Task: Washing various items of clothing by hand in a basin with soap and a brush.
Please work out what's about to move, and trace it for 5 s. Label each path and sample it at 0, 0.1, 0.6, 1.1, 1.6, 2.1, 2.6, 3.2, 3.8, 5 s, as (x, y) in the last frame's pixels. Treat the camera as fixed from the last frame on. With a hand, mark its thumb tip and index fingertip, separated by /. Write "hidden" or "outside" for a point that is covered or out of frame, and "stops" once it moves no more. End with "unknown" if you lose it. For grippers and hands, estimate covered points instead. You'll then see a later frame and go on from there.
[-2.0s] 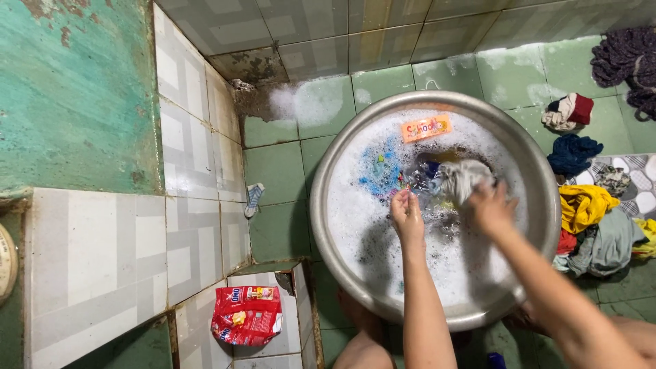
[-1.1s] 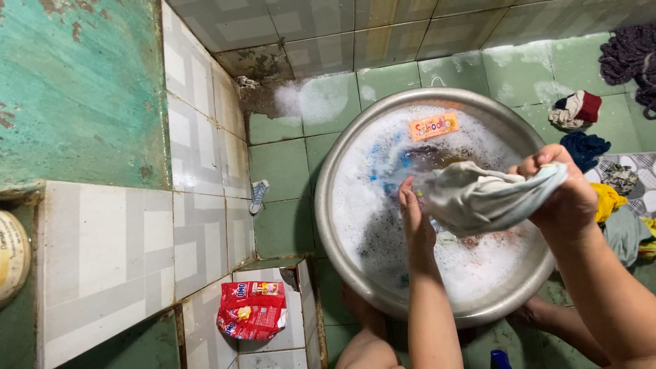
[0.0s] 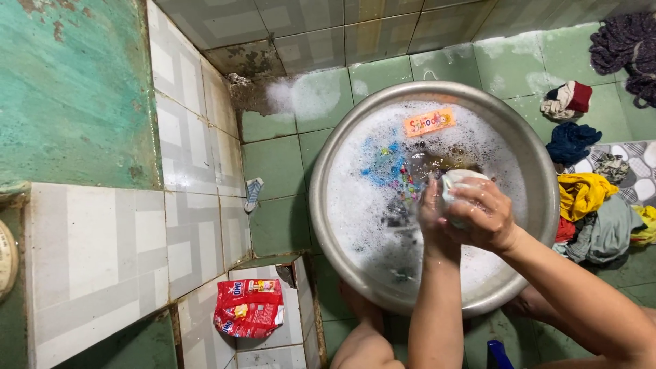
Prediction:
pale grey-white garment: (460, 189) (457, 190) (546, 140) (597, 195) stops
lime-yellow and navy garment: hidden hidden (455, 186) (455, 186) (462, 216) (488, 166) (444, 216) (452, 211) (488, 175) (457, 196)
left hand: (431, 184)/(452, 176) (428, 185)/(450, 180) (423, 181)/(414, 173) (404, 183)/(405, 180) (406, 187)/(408, 185) (406, 184)/(410, 179) (414, 188)/(425, 168) (431, 187)/(459, 195) (444, 187)/(440, 182) (428, 190)/(421, 185)
right hand: (438, 220)/(448, 207) (440, 212)/(452, 203) (550, 139)/(567, 136) (507, 185)/(514, 167) (474, 229)/(473, 231) (560, 146)/(556, 152) (441, 228)/(440, 218) (447, 208)/(445, 202) (545, 152)/(522, 151) (464, 230)/(454, 219)

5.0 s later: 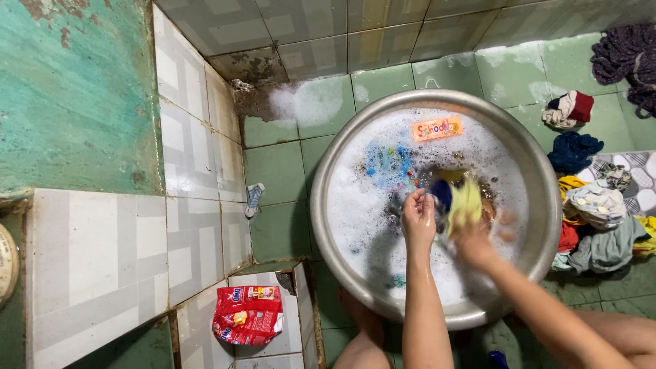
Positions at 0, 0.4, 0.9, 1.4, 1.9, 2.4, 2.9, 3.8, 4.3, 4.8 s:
lime-yellow and navy garment: (458, 202) (458, 212) (452, 211) (441, 206) (449, 203) (466, 196) (477, 204) (446, 203) (453, 195) (620, 201)
left hand: (429, 195)/(422, 191) (423, 196)/(423, 192) (417, 197)/(434, 176) (420, 193)/(428, 168) (444, 205)/(460, 193) (448, 197)/(451, 203) (426, 192)/(429, 195) (437, 191)/(449, 183) (422, 191)/(430, 188) (388, 195)/(396, 191)
right hand: (465, 235)/(455, 225) (474, 209)/(472, 210) (472, 214)/(471, 207) (441, 238)/(440, 214) (444, 215)/(446, 211) (460, 182)/(458, 193) (469, 224)/(470, 217) (439, 217)/(449, 197) (456, 204)/(455, 188) (601, 187)/(577, 184)

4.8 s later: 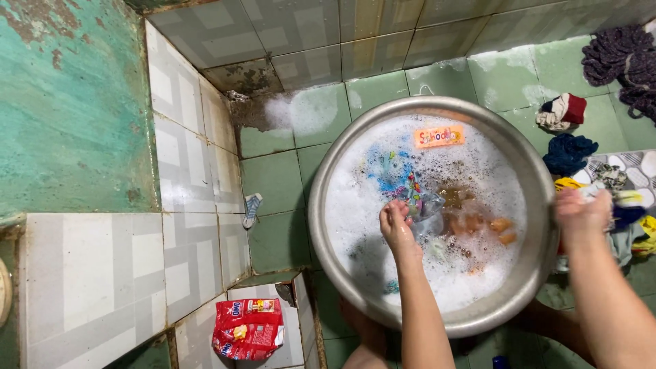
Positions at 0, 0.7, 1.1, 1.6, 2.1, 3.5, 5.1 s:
lime-yellow and navy garment: (625, 209) (641, 205) stops
blue patterned garment: (394, 174) (428, 194) (469, 212) (458, 227) (467, 220) (428, 211) (545, 205)
left hand: (390, 204)/(397, 199) (397, 208)/(398, 208) (405, 209)/(407, 208) (417, 209)/(431, 198) (433, 211)/(442, 217) (430, 221)/(419, 220) (454, 233)/(447, 228)
right hand: (604, 193)/(579, 190) (459, 234)/(465, 225) (507, 197)/(495, 199) (477, 233)/(481, 190) (462, 210)/(462, 212) (438, 185)/(436, 159) unknown

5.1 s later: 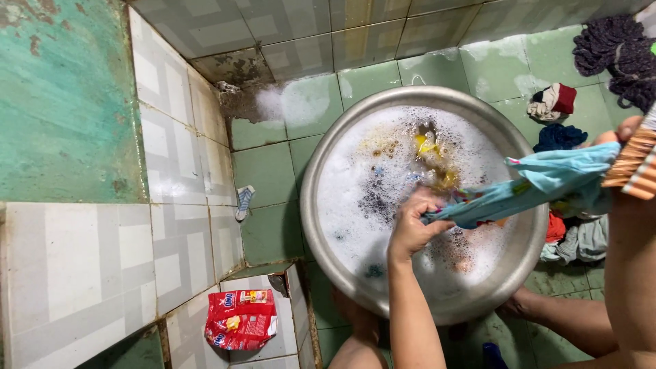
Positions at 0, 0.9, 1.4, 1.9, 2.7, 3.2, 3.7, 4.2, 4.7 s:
blue patterned garment: (528, 184) (428, 204) (427, 213) (445, 197) (422, 215) (404, 212) (509, 176) (423, 220) (426, 219)
orange scrub brush: hidden (462, 181) (461, 174) (421, 190) (488, 176) (463, 184) (453, 194) (446, 201) (459, 195)
left hand: (444, 221)/(437, 216) (397, 220)/(400, 220) (385, 217)/(394, 219) (382, 219)/(386, 218) (379, 213)/(380, 213) (426, 230)/(405, 206) (435, 214)/(437, 213) (388, 221)/(396, 219) (380, 221)/(386, 220)

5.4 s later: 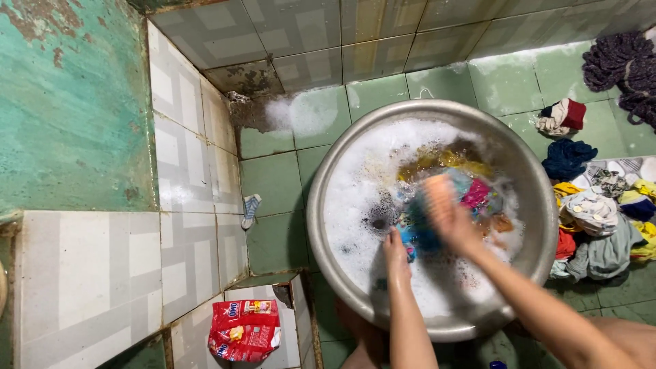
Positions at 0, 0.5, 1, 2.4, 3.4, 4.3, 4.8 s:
blue patterned garment: (441, 212) (449, 200) (451, 201) (473, 184) (421, 209) (409, 216) (435, 190)
orange scrub brush: (439, 199) (423, 202) (485, 148) hidden (473, 182) (424, 174) (410, 207)
left hand: (391, 227)/(392, 229) (390, 226)/(390, 229) (438, 200)/(441, 202) (401, 201)/(409, 206) (378, 214)/(387, 218) (374, 217)/(375, 221) (388, 223)/(393, 228)
right hand: (438, 215)/(442, 197) (434, 220)/(436, 213) (494, 174)/(484, 159) unknown

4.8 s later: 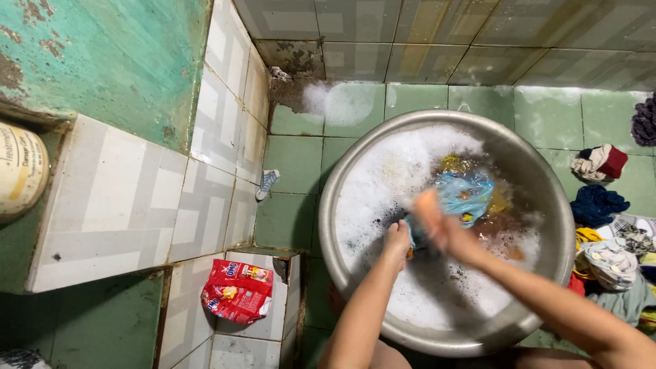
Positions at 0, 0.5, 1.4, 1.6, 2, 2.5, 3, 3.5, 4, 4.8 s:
blue patterned garment: (456, 200) (450, 202) (492, 215) (510, 227) (510, 202) (450, 197) (451, 202) (434, 220) (429, 227) (432, 208)
orange scrub brush: (428, 210) (419, 218) (575, 174) (623, 180) (492, 198) (411, 209) (416, 219) (439, 200) (467, 190) (472, 181)
left hand: (403, 220)/(406, 227) (403, 216)/(411, 221) (451, 213)/(437, 181) (450, 221)/(448, 185) (427, 213)/(430, 207) (400, 213)/(410, 220) (394, 218)/(401, 229) (400, 223)/(409, 233) (400, 225)/(407, 235) (457, 225)/(449, 234)
right hand: (443, 223)/(442, 212) (441, 218)/(436, 213) (594, 175)/(557, 141) (586, 169)/(555, 142) unknown

